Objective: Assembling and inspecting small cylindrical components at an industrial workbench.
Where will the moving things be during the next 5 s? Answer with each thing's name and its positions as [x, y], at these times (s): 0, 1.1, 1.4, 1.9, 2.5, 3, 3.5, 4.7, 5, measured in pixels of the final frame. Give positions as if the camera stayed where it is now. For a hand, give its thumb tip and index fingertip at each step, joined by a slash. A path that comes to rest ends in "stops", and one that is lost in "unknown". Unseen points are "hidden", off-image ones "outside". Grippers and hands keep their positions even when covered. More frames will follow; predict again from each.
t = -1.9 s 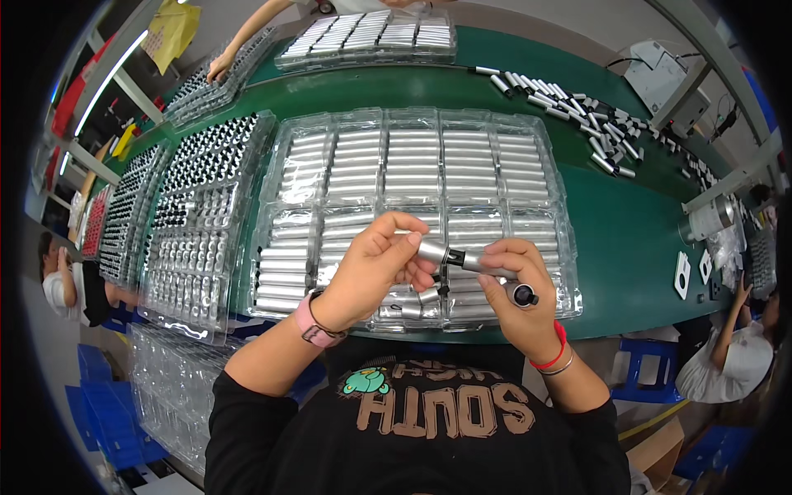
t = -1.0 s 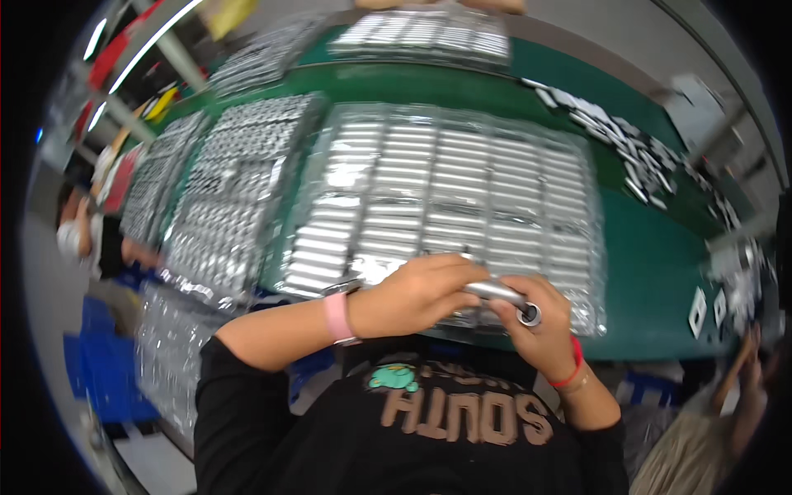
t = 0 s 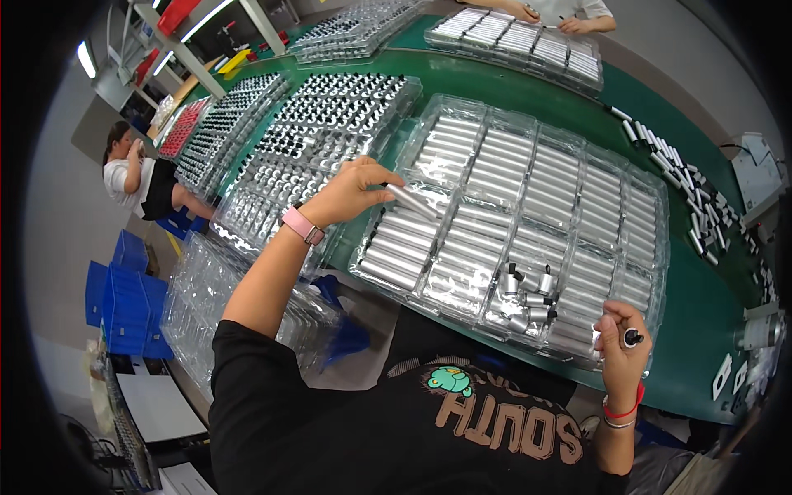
silver tube with black tip: [632, 337] [607, 306] [602, 316] [579, 354] [485, 204] hidden hidden hidden hidden
short silver cap: hidden [560, 268] [563, 287] [559, 343] [451, 191] hidden hidden hidden hidden
left hand: [386, 198]/[393, 188] [552, 278]/[560, 274] [564, 296]/[566, 296] [556, 350]/[565, 346] [446, 210]/[458, 198] [396, 198]/[398, 193] [432, 238]/[428, 206] stops
right hand: [603, 318]/[607, 300] [602, 315]/[603, 302] [596, 330]/[607, 307] [584, 358]/[587, 341] [604, 336]/[604, 305] [633, 333]/[629, 319] [684, 245]/[687, 232] [639, 178]/[643, 171] [666, 198]/[669, 185]

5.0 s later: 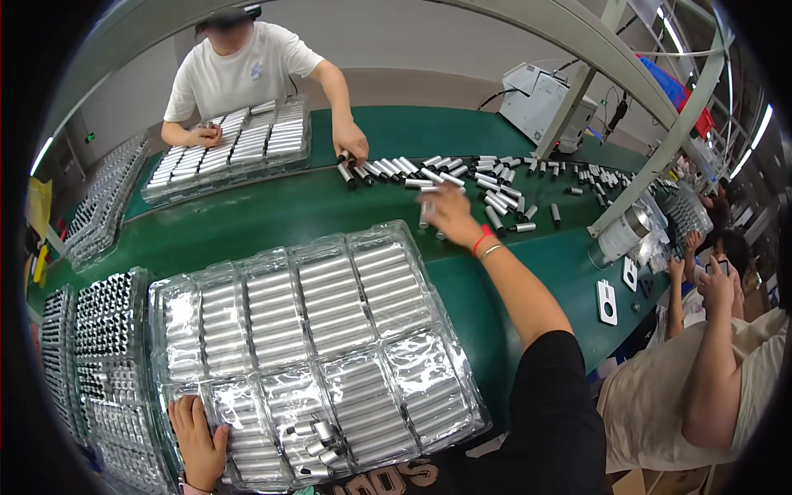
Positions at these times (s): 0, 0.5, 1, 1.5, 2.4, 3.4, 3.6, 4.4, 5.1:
silver tube with black tip: hidden hidden hidden [472, 303] [380, 454] [383, 477] [372, 474] hidden hidden
short silver cap: hidden hidden hidden hidden [327, 461] [345, 473] [334, 470] hidden hidden
silver tube with black tip: hidden hidden hidden hidden [412, 473] [389, 447] [379, 440] [400, 420] [400, 421]
silver tube with black tip: hidden hidden hidden hidden [433, 482] [419, 461] [409, 453] [451, 436] [451, 422]
left hand: [225, 426]/[200, 402] [227, 426]/[203, 398] [229, 425]/[205, 397] [303, 430]/[307, 420] [327, 470]/[335, 461] [344, 488]/[347, 479] [336, 486]/[339, 473] [180, 390]/[181, 386] [306, 423]/[316, 413]
right hand: [426, 217]/[424, 200] [436, 210]/[459, 199] [397, 217]/[410, 204] [478, 297]/[453, 293] [409, 456]/[397, 453] [390, 474]/[383, 469] [385, 464]/[378, 465] [429, 431]/[396, 422] [406, 435]/[399, 414]

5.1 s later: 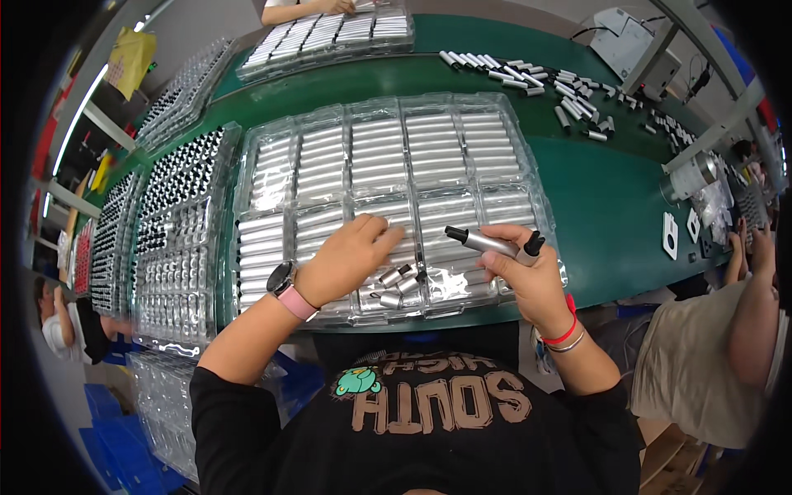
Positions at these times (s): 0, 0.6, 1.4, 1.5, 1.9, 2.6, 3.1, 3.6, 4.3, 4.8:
silver tube with black tip: [483, 243] [472, 254] [466, 300] [459, 298] [438, 283] hidden hidden hidden hidden hidden
short silver cap: hidden [424, 252] [437, 302] [437, 300] hidden hidden hidden hidden hidden hidden
silver tube with black tip: [530, 251] [531, 277] [492, 321] [489, 312] [470, 291] [507, 243] [487, 256] [479, 257] [458, 308] [423, 256]
short silver cap: hidden hidden hidden hidden hidden hidden hidden [387, 247] [428, 308] [392, 247]
left hand: [382, 254]/[396, 242] [418, 266]/[427, 255] [436, 317]/[438, 307] [435, 312]/[435, 301] [408, 292]/[413, 276] [261, 202]/[271, 197] [376, 280]/[391, 278] [389, 266]/[394, 253] [428, 314]/[436, 315] [367, 251]/[377, 232]
right hand: [486, 257]/[483, 236] [486, 272]/[488, 260] [471, 311]/[468, 291] [464, 312]/[463, 291] [443, 300]/[441, 278] [514, 227]/[483, 232] [497, 250]/[472, 253] [475, 278]/[479, 249] [479, 307]/[467, 290] [459, 296]/[450, 261]

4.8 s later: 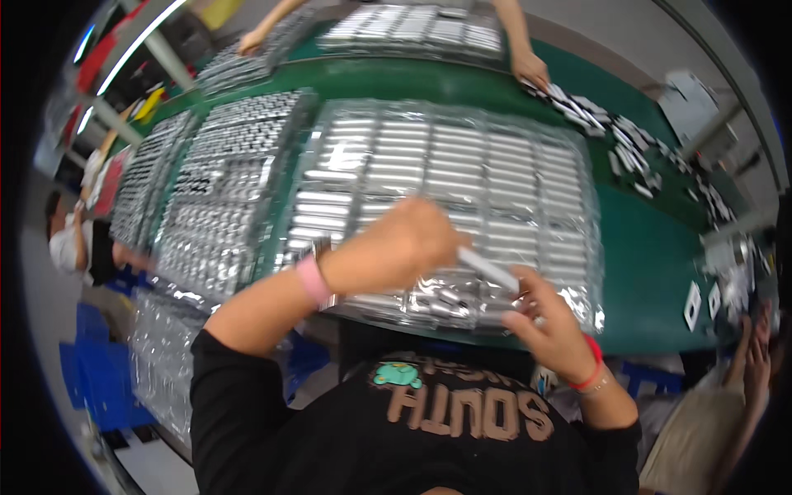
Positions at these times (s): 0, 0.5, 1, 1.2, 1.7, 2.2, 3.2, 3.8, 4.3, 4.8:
silver tube with black tip: hidden hidden hidden hidden hidden hidden [619, 287] [562, 291] [490, 277] [480, 290]
silver tube with black tip: hidden hidden hidden hidden hidden hidden hidden hidden [529, 298] [515, 342]
silver tube with black tip: hidden hidden hidden hidden hidden hidden hidden hidden [518, 276] [500, 324]
bunch of short silver caps: hidden hidden hidden hidden hidden hidden hidden [309, 205] [329, 228] [317, 234]
left hand: [438, 252]/[453, 236] [307, 173]/[312, 167] [348, 190]/[349, 166] [352, 191]/[351, 168] [349, 191]/[348, 168] [300, 159]/[301, 155] [230, 161]/[223, 164] [301, 175]/[302, 187] [331, 199]/[328, 199] [412, 248]/[411, 259]
right hand: [512, 315]/[512, 280] [604, 224]/[601, 213] [589, 138]/[586, 131] [585, 134]/[587, 127] [564, 114]/[562, 93] [553, 111]/[550, 107] [626, 281]/[607, 264] [571, 297]/[546, 272] [503, 300]/[484, 282] [496, 312]/[497, 289]

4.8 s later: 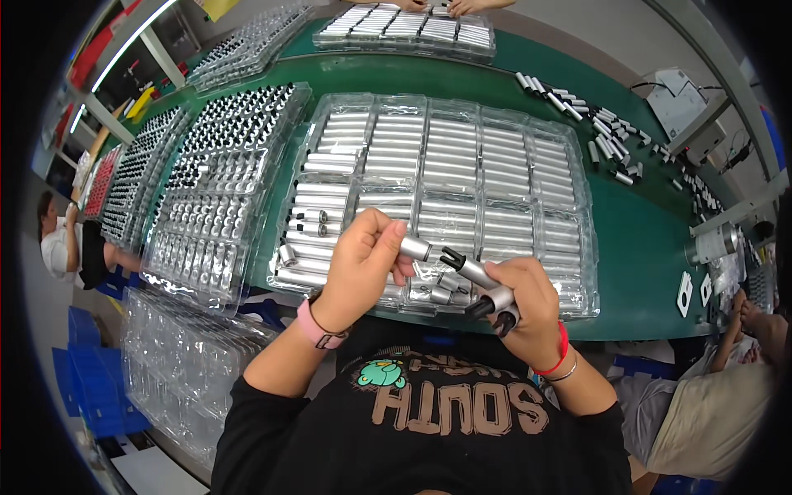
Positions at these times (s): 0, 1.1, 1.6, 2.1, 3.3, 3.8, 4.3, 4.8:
silver tube with black tip: [470, 270] [470, 324] [460, 321] [405, 182] hidden hidden hidden hidden
short silver cap: [413, 247] [440, 308] [431, 303] [374, 171] hidden hidden hidden hidden
silver tube with black tip: [506, 319] [506, 314] [501, 311] [530, 284] [539, 265] [527, 267] [517, 289] [506, 301]
short silver cap: hidden hidden hidden hidden [460, 255] [476, 251] [487, 283] [480, 296]
silver tube with black tip: [491, 302] [487, 299] [480, 291] [509, 277] [573, 290] [569, 307] [538, 333] [532, 321]
left hand: [403, 231]/[402, 241] [433, 319]/[448, 304] [422, 313]/[450, 306] [364, 186]/[375, 178] [450, 262]/[465, 254] [463, 244]/[469, 236] [475, 280]/[487, 279] [474, 304]/[488, 289]
right hand: [486, 291]/[486, 267] [485, 324]/[470, 332] [475, 319]/[466, 330] [488, 298]/[475, 288] [538, 280]/[540, 258] [529, 291]/[535, 279] [523, 301]/[527, 288] [501, 313]/[507, 295]

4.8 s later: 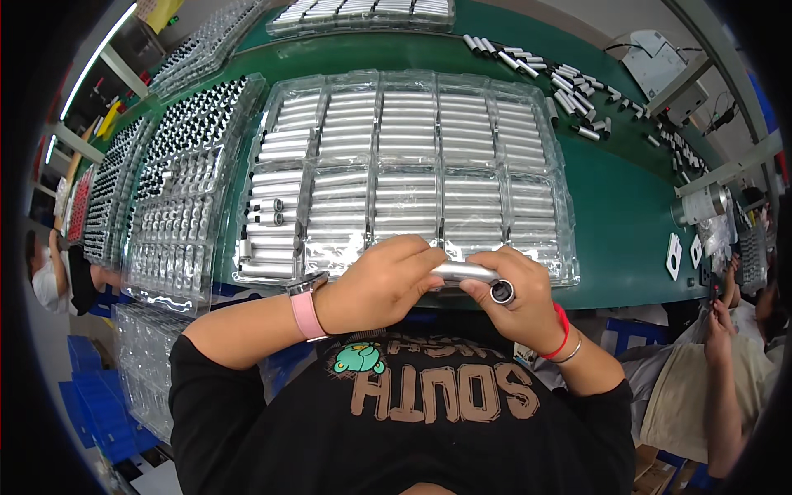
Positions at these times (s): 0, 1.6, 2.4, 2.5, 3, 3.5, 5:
silver tube with black tip: [501, 292] [544, 243] [493, 246] [490, 251] [472, 281] [458, 269] hidden
short silver cap: hidden hidden [431, 238] [433, 241] [439, 277] hidden hidden
left hand: [435, 277]/[449, 260] [296, 139]/[304, 136] [427, 252]/[433, 241] [431, 252]/[435, 245] [441, 287]/[449, 287] [435, 263]/[449, 246] [315, 143]/[312, 118]
right hand: [466, 286]/[471, 265] [550, 232]/[524, 224] [493, 260]/[491, 243] [486, 267]/[491, 244] [484, 285]/[485, 269] [476, 272]/[465, 277] [571, 101]/[575, 96]

